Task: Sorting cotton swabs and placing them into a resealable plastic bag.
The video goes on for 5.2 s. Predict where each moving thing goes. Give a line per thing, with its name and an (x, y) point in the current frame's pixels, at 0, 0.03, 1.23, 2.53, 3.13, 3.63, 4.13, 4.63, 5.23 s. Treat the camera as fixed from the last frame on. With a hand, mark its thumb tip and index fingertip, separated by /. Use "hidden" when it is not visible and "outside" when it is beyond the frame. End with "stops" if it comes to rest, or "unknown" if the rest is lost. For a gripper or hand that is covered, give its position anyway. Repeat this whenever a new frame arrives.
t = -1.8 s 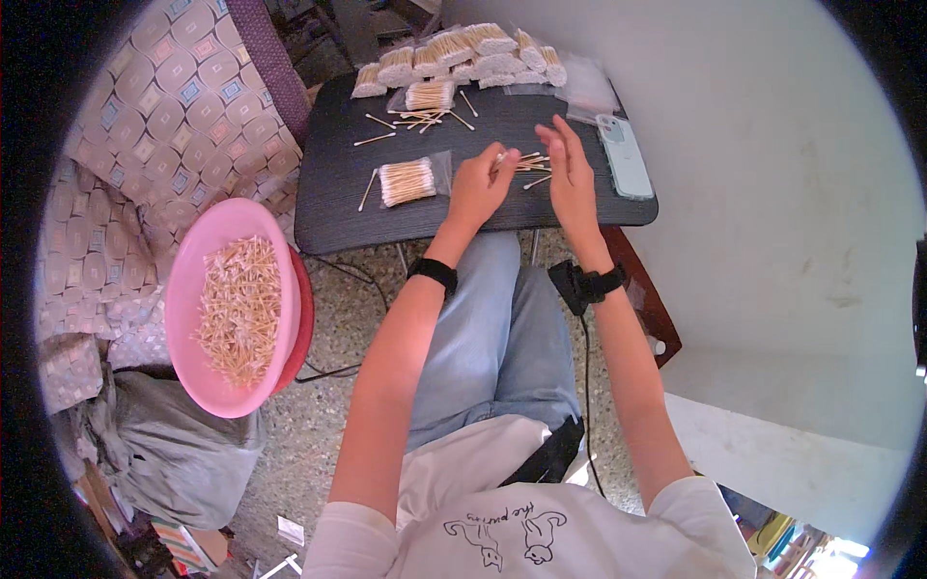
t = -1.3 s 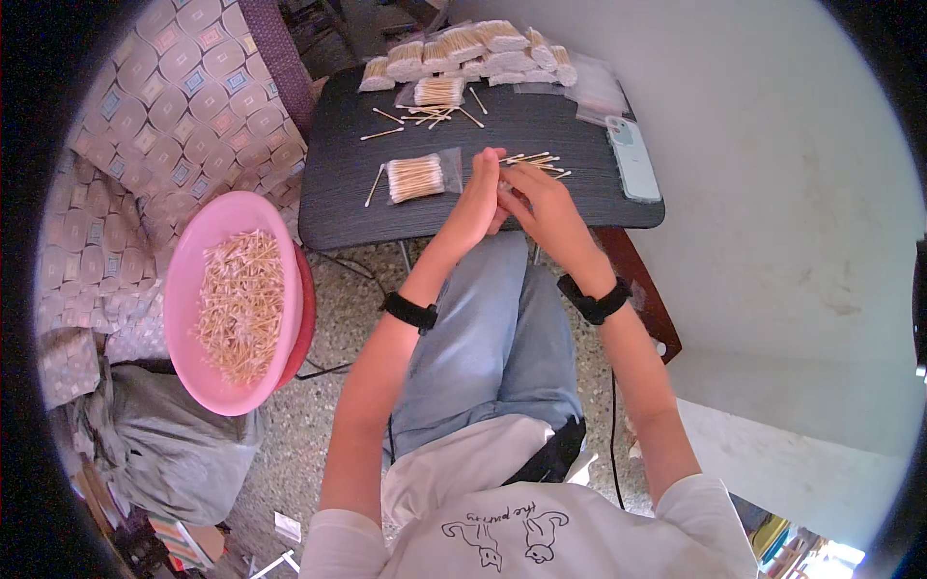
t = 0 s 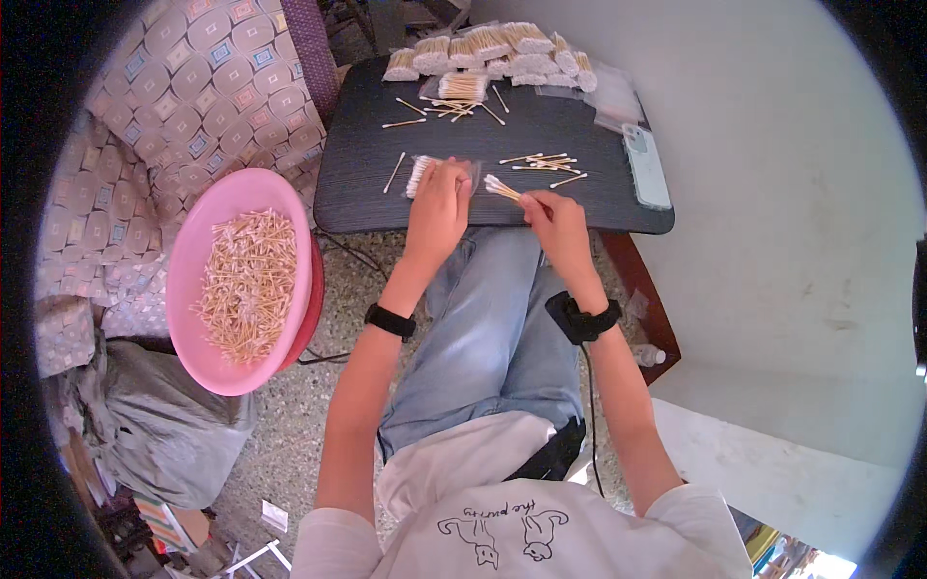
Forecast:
clear resealable bag of cotton swabs: (439, 177) (439, 177) (454, 193) (457, 195) (458, 195) (451, 191) (460, 180) (470, 190) (465, 187)
small bunch of cotton swabs: (507, 190) (504, 189) (478, 208) hidden hidden hidden hidden hidden hidden
left hand: (469, 181)/(463, 179) (469, 182)/(463, 181) (470, 210)/(457, 202) (447, 204)/(448, 185) (448, 200)/(448, 183) (446, 207)/(450, 178) (478, 206)/(467, 170) (485, 201)/(481, 178) (466, 173)/(474, 166)
right hand: (523, 202)/(524, 204) (521, 202)/(520, 205) (491, 211)/(485, 225) (476, 209)/(477, 214) (488, 205)/(488, 191) (459, 218)/(481, 180) (490, 179)/(487, 160) (484, 191)/(480, 170) (476, 171)/(471, 160)

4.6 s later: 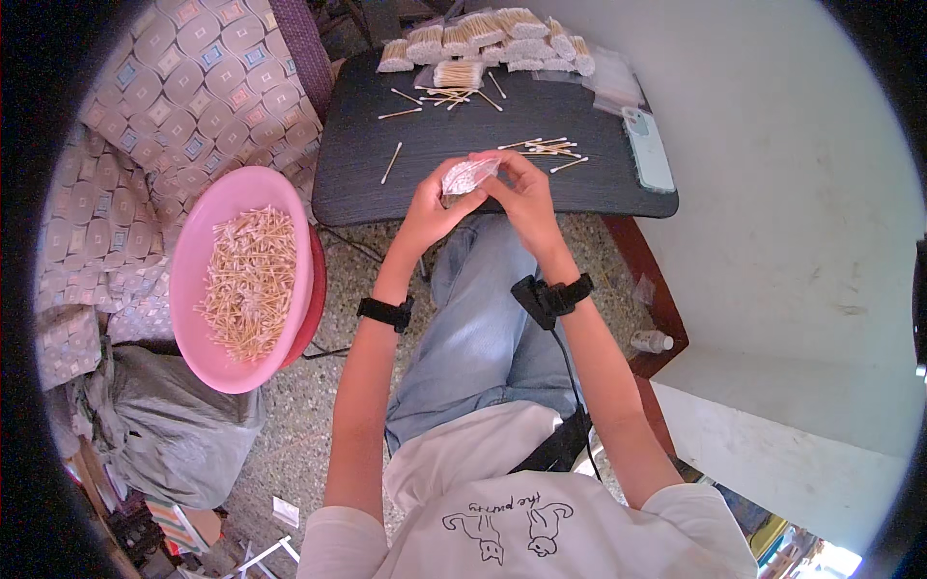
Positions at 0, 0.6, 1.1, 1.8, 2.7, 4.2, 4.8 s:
clear resealable bag of cotton swabs: (466, 178) (462, 175) (465, 185) (462, 191) (481, 183) (477, 167) (499, 151)
left hand: (483, 189)/(478, 166) (463, 161)/(471, 154) (457, 154)/(475, 156) (472, 192)/(462, 162) (483, 191)/(448, 143) (470, 157)/(470, 145) (496, 176)/(466, 139)
right hand: (481, 178)/(476, 157) (473, 159)/(468, 148) (471, 155)/(456, 155) (483, 182)/(476, 159) (493, 185)/(488, 171) (487, 153)/(481, 151) (508, 152)/(505, 146)

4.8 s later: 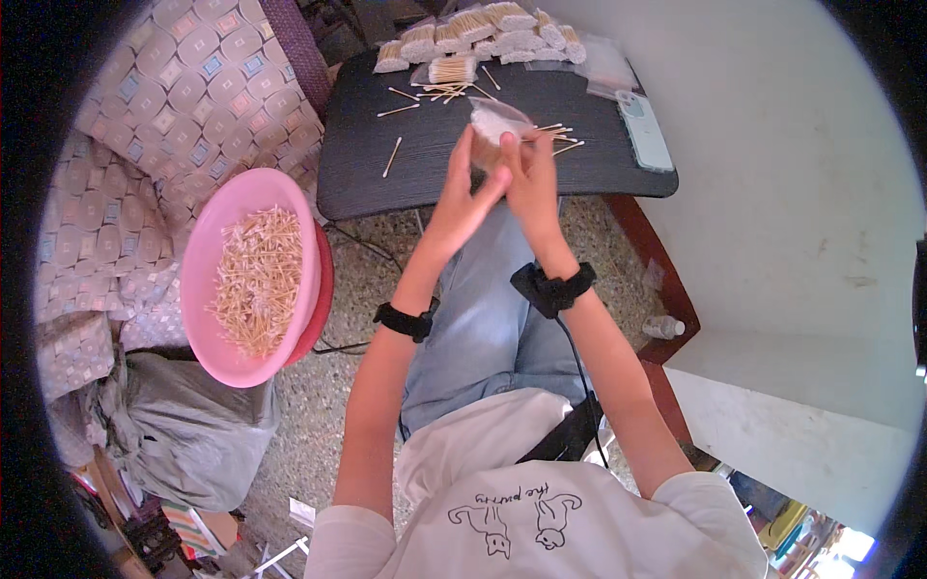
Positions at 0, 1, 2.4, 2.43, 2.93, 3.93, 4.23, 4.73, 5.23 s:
clear resealable bag of cotton swabs: (497, 138) (475, 154) (468, 158) (468, 158) (492, 175) (494, 182) (491, 183) (489, 188) (493, 175)
single cotton swab: (568, 148) (568, 148) (564, 158) (562, 158) (519, 122) (501, 156) hidden hidden hidden
left hand: (495, 162)/(464, 129) (472, 156)/(473, 138) (468, 157)/(451, 128) (471, 159)/(453, 130) (484, 167)/(484, 149) stops
right hand: (505, 138)/(503, 134) (484, 159)/(487, 149) (567, 165)/(562, 152) (567, 165)/(563, 153) (534, 105)/(534, 95) (509, 142)/(510, 135) (501, 151)/(502, 146) (506, 169)/(503, 166) (563, 145)/(564, 134)

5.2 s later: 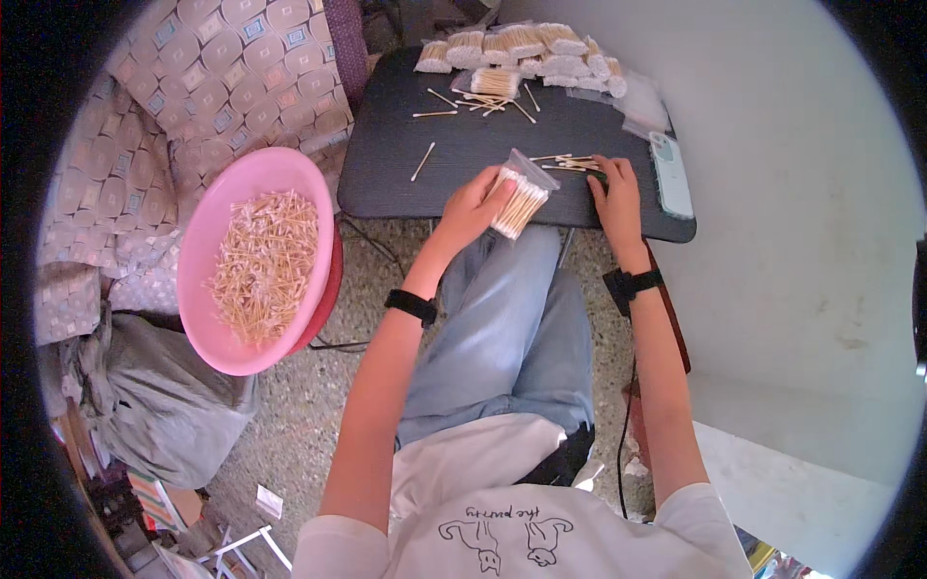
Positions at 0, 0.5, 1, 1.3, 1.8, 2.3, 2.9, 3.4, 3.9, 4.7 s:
a few cotton swabs: (578, 164) (584, 160) (586, 149) (553, 180) (552, 191) (549, 188) (535, 197) hidden hidden hidden
right hand: (590, 177)/(593, 166) (601, 173)/(604, 170) (598, 165)/(595, 164) (577, 179)/(569, 180) (574, 187)/(566, 189) (566, 182)/(562, 184) (548, 191)/(545, 186) (543, 188)/(540, 190) (540, 188)/(536, 186) (539, 191)/(542, 170)

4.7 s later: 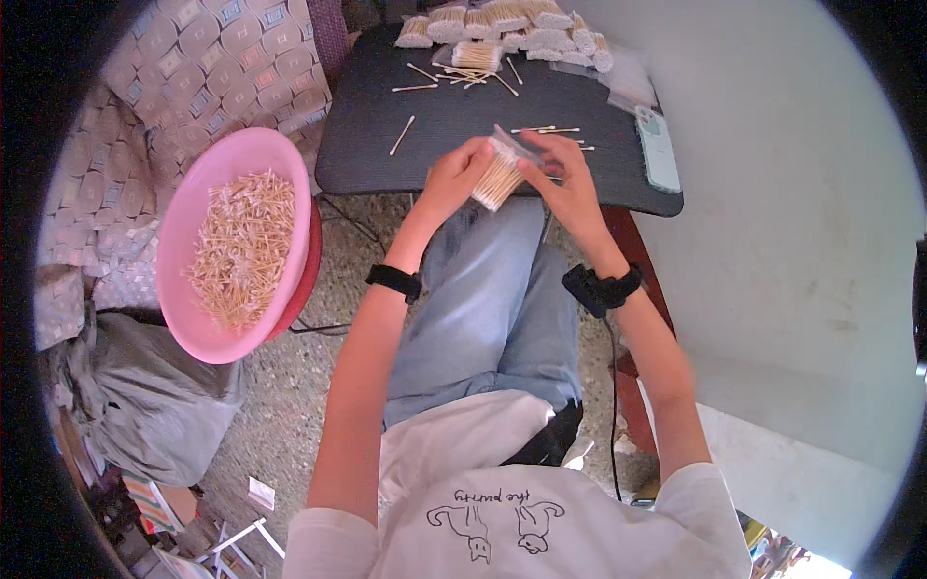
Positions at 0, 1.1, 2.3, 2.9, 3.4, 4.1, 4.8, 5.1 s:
clear resealable bag of cotton swabs: (501, 171) (476, 148) (482, 141) (480, 130) (473, 147) (483, 149) (483, 162) (484, 161)
single cotton swab: (552, 177) (552, 177) (552, 177) (552, 177) (552, 177) (533, 129) (514, 151) (510, 149)
left hand: (489, 147)/(494, 144) (456, 127)/(471, 123) (468, 152)/(476, 126) (470, 132)/(467, 113) (461, 136)/(459, 119) (472, 170)/(482, 142) (463, 179)/(485, 156) (465, 177)/(490, 150)
right hand: (522, 163)/(524, 143) (542, 171)/(562, 134) (511, 129)/(490, 135) (499, 133)/(492, 128) (531, 140)/(537, 122) (532, 139)/(534, 139) (521, 154)/(522, 156) (523, 155)/(524, 157)

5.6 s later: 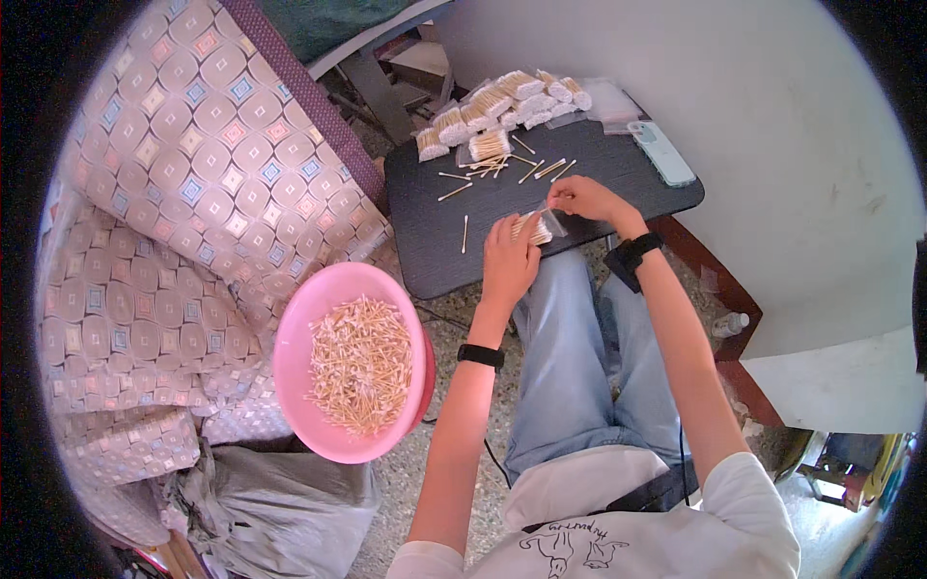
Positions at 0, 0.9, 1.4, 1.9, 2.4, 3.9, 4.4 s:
single cotton swab: (563, 171) (563, 171) (563, 171) (563, 171) (563, 171) (551, 206) (545, 205)
left hand: (529, 245)/(535, 215) (529, 247)/(524, 215) (533, 246)/(514, 200) (529, 245)/(512, 201) (532, 248)/(514, 206) (531, 237)/(520, 213) (530, 237)/(519, 214)
right hand: (552, 205)/(553, 204) (539, 217)/(540, 214) (542, 216)/(540, 211) (538, 212)/(536, 205) (533, 212)/(536, 206) (561, 189)/(556, 190) (554, 195)/(551, 195)

